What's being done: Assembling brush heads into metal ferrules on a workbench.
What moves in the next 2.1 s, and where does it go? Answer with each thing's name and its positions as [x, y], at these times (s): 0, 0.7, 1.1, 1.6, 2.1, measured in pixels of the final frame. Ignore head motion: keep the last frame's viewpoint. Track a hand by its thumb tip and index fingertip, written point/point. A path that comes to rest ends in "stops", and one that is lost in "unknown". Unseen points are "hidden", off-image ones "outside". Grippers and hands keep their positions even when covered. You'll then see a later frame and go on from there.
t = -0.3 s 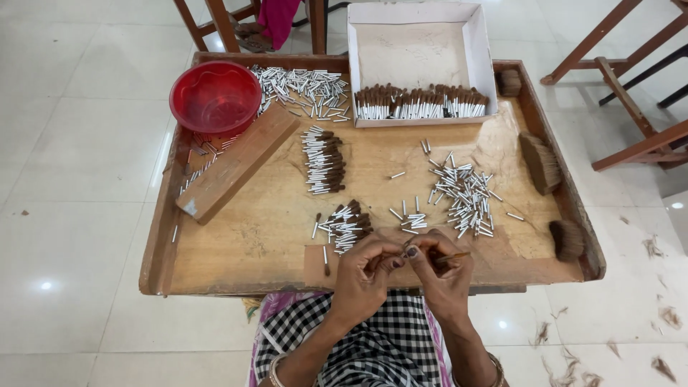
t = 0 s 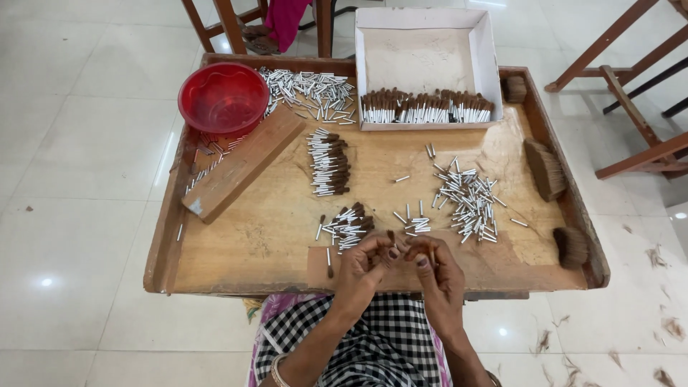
thin yellow stick: [437, 257] [404, 248] [418, 249] [429, 258] [448, 250]
left hand: [398, 254]/[402, 251] [395, 251]/[407, 235] [394, 240]/[394, 236] [393, 249]/[397, 237] [401, 256]/[403, 253]
right hand: [418, 255]/[409, 244] [427, 249]/[418, 238] [441, 260]/[434, 251] [428, 250]/[425, 243] [429, 249]/[416, 234]

